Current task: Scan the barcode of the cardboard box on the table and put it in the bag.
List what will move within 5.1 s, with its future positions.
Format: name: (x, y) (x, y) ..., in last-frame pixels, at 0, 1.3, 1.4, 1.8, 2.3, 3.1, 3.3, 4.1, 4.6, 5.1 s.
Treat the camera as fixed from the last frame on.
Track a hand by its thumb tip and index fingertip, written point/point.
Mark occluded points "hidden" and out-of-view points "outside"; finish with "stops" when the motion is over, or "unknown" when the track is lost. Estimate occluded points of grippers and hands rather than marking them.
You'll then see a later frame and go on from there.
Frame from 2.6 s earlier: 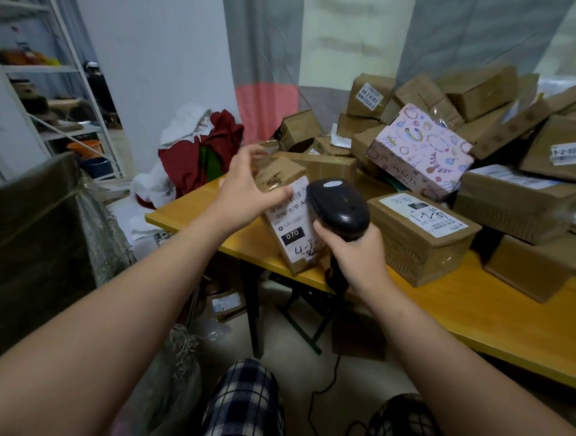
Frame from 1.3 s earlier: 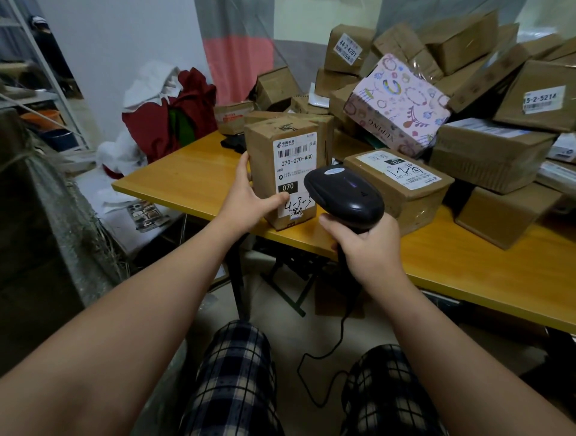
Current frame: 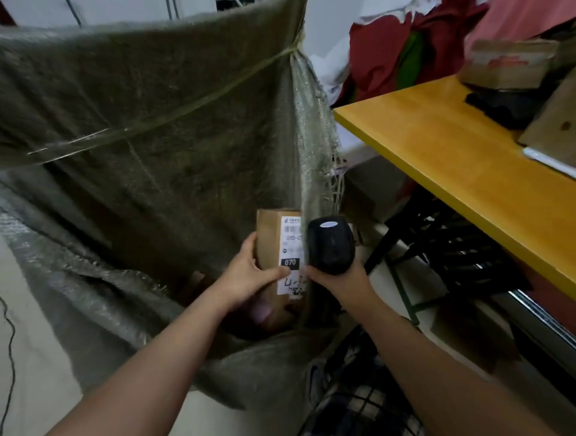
black handheld barcode scanner: (330, 246) outside outside hidden outside hidden hidden hidden outside (390, 245)
cardboard box with 070 label: (281, 256) (237, 279) stops
cardboard box with 122 label marked 4-2-1: outside outside outside outside outside outside outside outside outside (259, 214)
left hand: (287, 275)/(261, 231) (491, 252)/(493, 199) outside outside outside outside outside outside outside (276, 252)/(202, 184)
right hand: (304, 270)/(318, 245) outside outside unknown

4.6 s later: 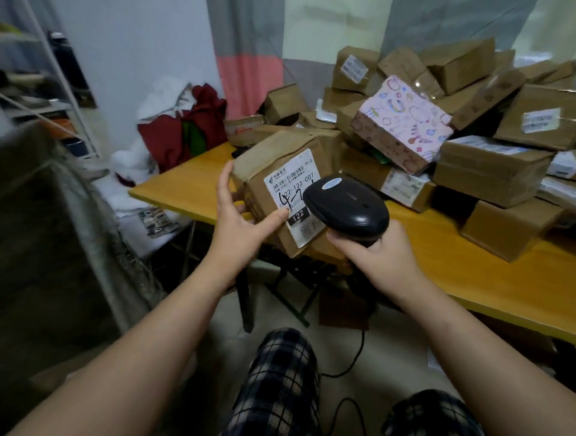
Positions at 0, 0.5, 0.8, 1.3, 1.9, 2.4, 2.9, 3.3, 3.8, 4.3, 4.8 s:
black handheld barcode scanner: (348, 216) (165, 271) (95, 315) (110, 329) (328, 197) (557, 170) outside outside (567, 149) (485, 164) (407, 211)
cardboard box with 122 label marked 4-2-1: (284, 189) (31, 298) outside hidden hidden hidden hidden hidden hidden hidden hidden
small cardboard box with 5-2-5214 sticker: (538, 119) (538, 119) (538, 119) (538, 119) (538, 119) (538, 119) (528, 129) (544, 116) (456, 141) (418, 145) (344, 205)
flat cardboard phone case box: (491, 97) (491, 97) (491, 97) (491, 97) (491, 97) (491, 97) (540, 72) (548, 55) (449, 73) (436, 73) (312, 155)
left hand: (289, 210)/(233, 158) (67, 321)/outside (9, 417)/outside (37, 381)/(14, 355) (251, 209)/(246, 182) (429, 155)/(410, 128) (575, 83)/(517, 74) (575, 76)/(531, 69) (478, 119)/(434, 90) (413, 108)/(396, 111) (327, 190)/(305, 181)
right hand: (323, 234)/(331, 210) (161, 290)/(160, 265) (96, 342)/(97, 319) (103, 352)/(111, 331) (307, 206)/(318, 193) (520, 162)/(550, 149) outside outside (546, 136)/(532, 123) (452, 153)/(466, 143) (374, 214)/(392, 192)

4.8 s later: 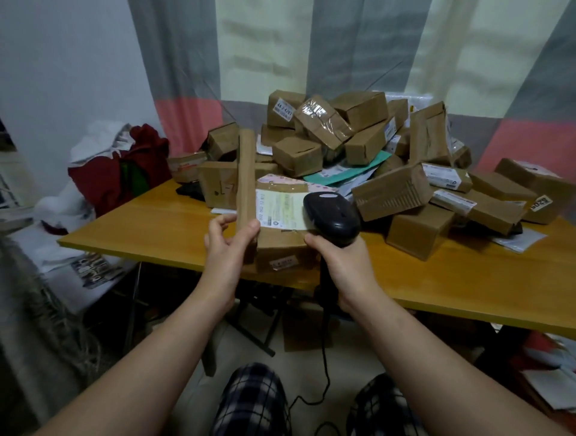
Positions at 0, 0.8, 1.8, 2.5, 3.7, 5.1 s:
black handheld barcode scanner: (331, 229) (313, 237) (345, 258) (347, 270) (76, 353) (270, 244)
small cardboard box with 5-2-5214 sticker: (284, 229) (267, 248) (262, 221) (257, 219) outside hidden
flat cardboard phone case box: (247, 189) (190, 241) (190, 241) (190, 241) (190, 241) (212, 217)
left hand: (260, 218)/(243, 213) (248, 226)/(244, 238) (255, 250)/(252, 215) (251, 240)/(248, 205) (5, 404)/outside (182, 237)/(175, 214)
right hand: (305, 235)/(317, 214) (286, 237)/(306, 227) (323, 261)/(326, 253) (325, 274)/(327, 272) (68, 379)/(74, 358) (253, 253)/(256, 254)

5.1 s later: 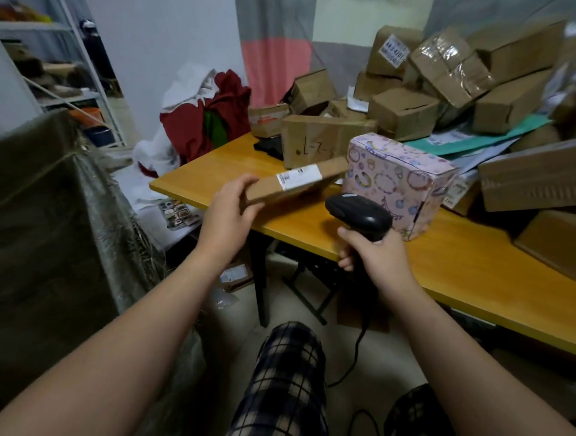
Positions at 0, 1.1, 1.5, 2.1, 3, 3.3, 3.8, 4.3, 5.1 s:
black handheld barcode scanner: (360, 223) (338, 260) (337, 262) (146, 298) (107, 356) (145, 317) (380, 211) (515, 217) (417, 218)
flat cardboard phone case box: (297, 181) (290, 191) (289, 191) (45, 335) (75, 425) hidden hidden hidden hidden
pink patterned box: (398, 184) (398, 184) (398, 184) (398, 184) (398, 184) (398, 184) (398, 184) (397, 186) (348, 216)
left hand: (261, 199)/(256, 172) (252, 212)/(239, 207) (253, 215)/(241, 210) outside (39, 429)/(48, 415) (92, 347)/(90, 326) (303, 215)/(302, 187) (454, 194)/(449, 152) (336, 211)/(317, 190)
right hand: (338, 230)/(341, 232) (319, 268)/(326, 263) (316, 271)/(325, 267) (136, 327)/(148, 303) (98, 377)/(119, 350) (137, 340)/(155, 324) (352, 227)/(365, 210) (482, 208)/(490, 206) (390, 213)/(400, 207)

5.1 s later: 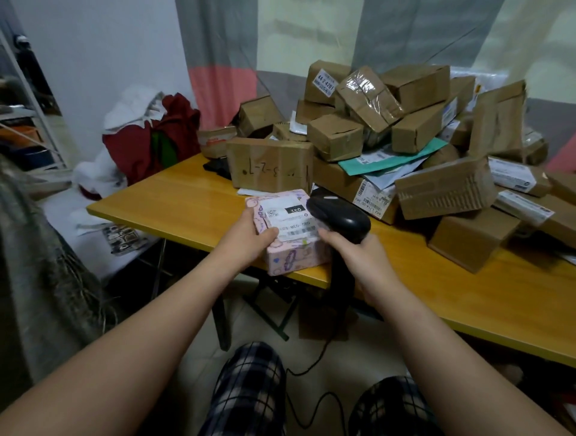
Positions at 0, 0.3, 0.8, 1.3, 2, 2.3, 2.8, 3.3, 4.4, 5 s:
black handheld barcode scanner: (339, 229) (334, 237) (320, 229) (304, 225) (332, 223) (332, 223) (302, 230) (89, 307) (162, 272) (214, 245)
pink patterned box: (288, 231) (282, 245) (271, 251) (249, 243) (277, 205) (276, 206) (244, 210) outside (50, 347) hidden
left hand: (275, 227)/(258, 208) (300, 241)/(265, 217) (281, 266)/(284, 222) (241, 216)/(217, 231) (263, 199)/(238, 158) (264, 202)/(239, 159) (246, 223)/(206, 183) outside (90, 334)/(49, 340) (127, 251)/(123, 236)
right hand: (317, 226)/(325, 220) (309, 238)/(313, 228) (296, 230)/(301, 214) (282, 235)/(286, 226) (312, 225)/(316, 236) (310, 227)/(314, 242) (281, 244)/(290, 261) (73, 349)/(88, 323) (143, 308)/(158, 275) (194, 255)/(204, 258)

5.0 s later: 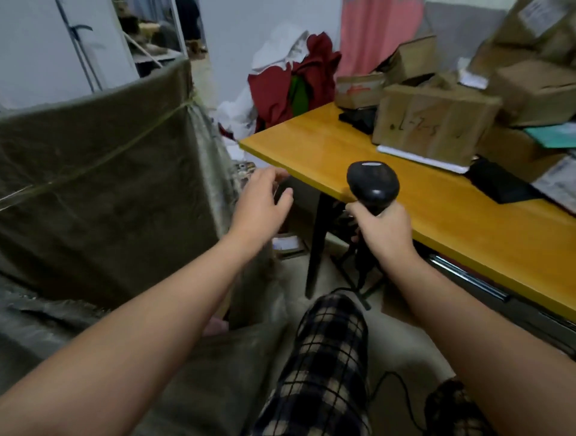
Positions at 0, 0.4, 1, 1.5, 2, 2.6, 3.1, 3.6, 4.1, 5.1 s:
black handheld barcode scanner: (371, 198) (533, 168) (573, 165) (539, 191) (532, 197) (558, 200) (562, 203) (510, 194) (244, 228) (277, 234)
wide cardboard box marked 3-2-1: (434, 125) (434, 125) (432, 121) (436, 178) (449, 194) (471, 150) (477, 150) (449, 138) (136, 227) (206, 256)
left hand: (291, 186)/(287, 171) (411, 154)/(410, 135) (446, 129)/(463, 92) (439, 183)/(422, 170) (417, 174)/(383, 163) (451, 121)/(443, 74) (460, 121)/(460, 70) (417, 124)/(407, 79) (139, 265)/(74, 255) (206, 258)/(185, 247)
right hand: (348, 204)/(355, 209) (497, 156)/(506, 168) (544, 149)/(540, 161) (505, 176)/(511, 171) (501, 175)/(499, 180) (513, 206)/(520, 212) (524, 210)/(531, 219) (473, 210)/(480, 213) (237, 256)/(236, 230) (269, 255)/(274, 229)

